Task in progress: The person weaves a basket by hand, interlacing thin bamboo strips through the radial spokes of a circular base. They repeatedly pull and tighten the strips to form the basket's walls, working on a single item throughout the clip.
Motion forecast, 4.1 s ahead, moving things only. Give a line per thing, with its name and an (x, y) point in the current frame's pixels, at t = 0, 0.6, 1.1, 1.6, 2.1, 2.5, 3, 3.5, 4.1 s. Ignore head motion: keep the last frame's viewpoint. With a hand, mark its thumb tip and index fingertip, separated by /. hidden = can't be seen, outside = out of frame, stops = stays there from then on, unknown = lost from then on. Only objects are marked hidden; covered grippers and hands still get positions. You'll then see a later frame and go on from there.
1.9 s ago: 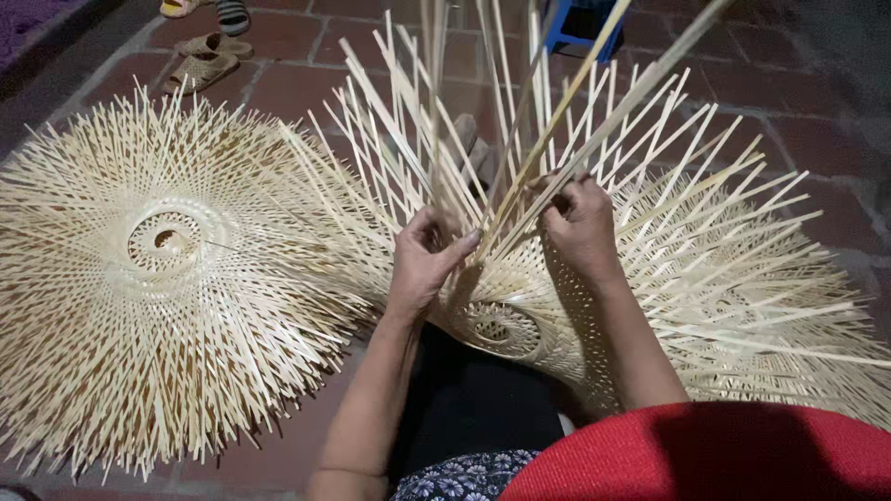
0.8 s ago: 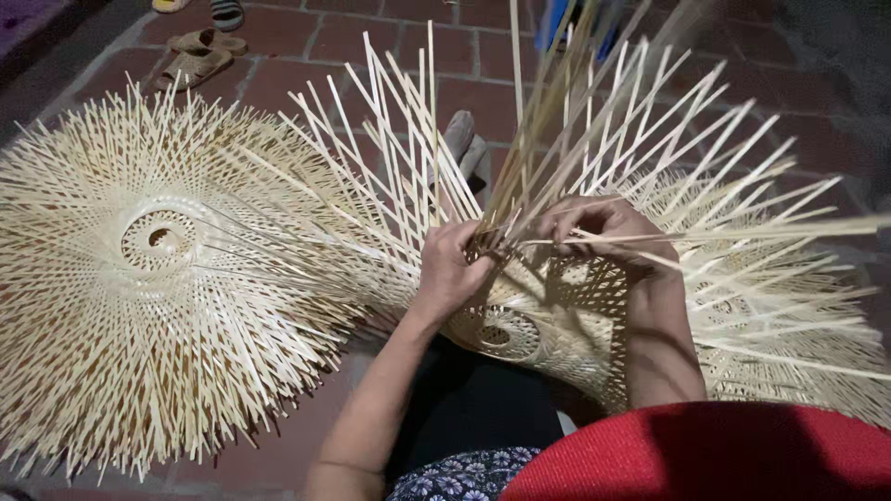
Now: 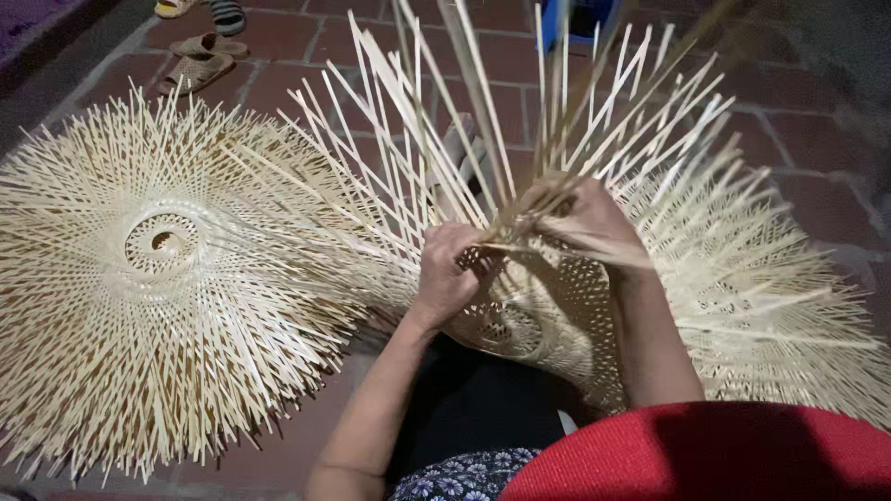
partly woven bamboo basket: (519, 287) (517, 286) (515, 285) (514, 284) (515, 288) (516, 287) (518, 289) (518, 290) (524, 200)
left hand: (508, 256)/(497, 245) (495, 251)/(482, 241) (495, 253)/(488, 241) (508, 261)/(499, 250) (498, 243)/(495, 240) (492, 247)/(481, 222) (489, 270)/(489, 249) (497, 254)/(490, 230) (450, 124)/(438, 122)
right hand: (513, 215)/(518, 207) (542, 202)/(532, 186) (521, 194)/(528, 193) (518, 202)/(519, 200) (534, 232)/(532, 222) (562, 226)/(545, 218) (570, 240)/(549, 225) (518, 205)/(509, 183) (618, 87)/(605, 92)

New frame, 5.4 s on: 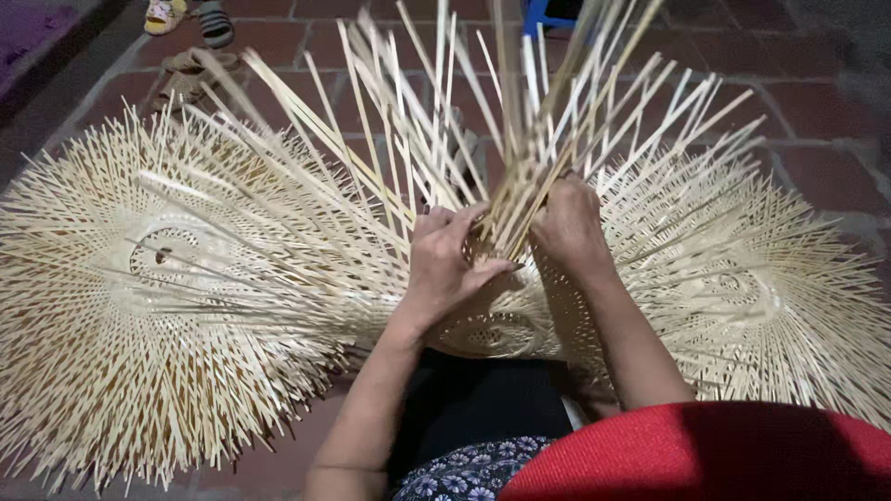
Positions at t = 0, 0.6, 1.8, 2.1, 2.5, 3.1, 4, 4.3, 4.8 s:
partly woven bamboo basket: (501, 289) (492, 291) (491, 285) stops
left hand: (514, 266)/(487, 209) (491, 253)/(481, 243) (503, 253)/(498, 244) (478, 236)/(478, 234) (470, 239)/(478, 237) (490, 256)/(488, 239) (474, 238)/(466, 227) (482, 251)/(476, 236) (481, 254)/(472, 241)
right hand: (534, 203)/(537, 201) (528, 208)/(530, 206) (503, 192)/(500, 162) (510, 201)/(506, 199) (517, 223)/(508, 219) (495, 195)/(495, 177) (501, 188)/(490, 175) (482, 186)/(485, 182) (454, 245)/(469, 222)

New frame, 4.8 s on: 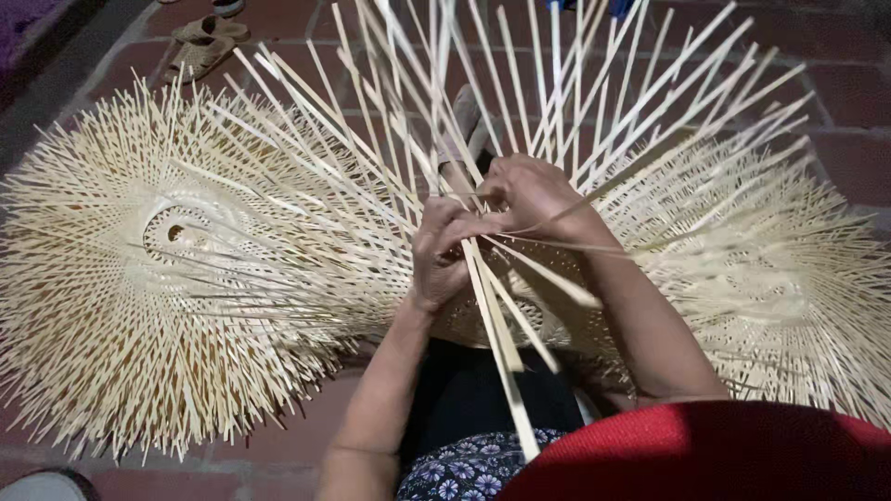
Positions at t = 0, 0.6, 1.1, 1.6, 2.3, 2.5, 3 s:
left hand: (498, 246)/(489, 232) (486, 215)/(480, 196) (479, 228)/(479, 220) (456, 217)/(457, 227) (479, 237)/(468, 221) (459, 209)/(457, 198) (478, 232)/(475, 218)
right hand: (470, 236)/(486, 212) (552, 237)/(525, 225) (475, 204)/(480, 216) (473, 208)/(469, 201) (468, 197)/(462, 185) (482, 204)/(481, 200) (478, 191)/(468, 174)

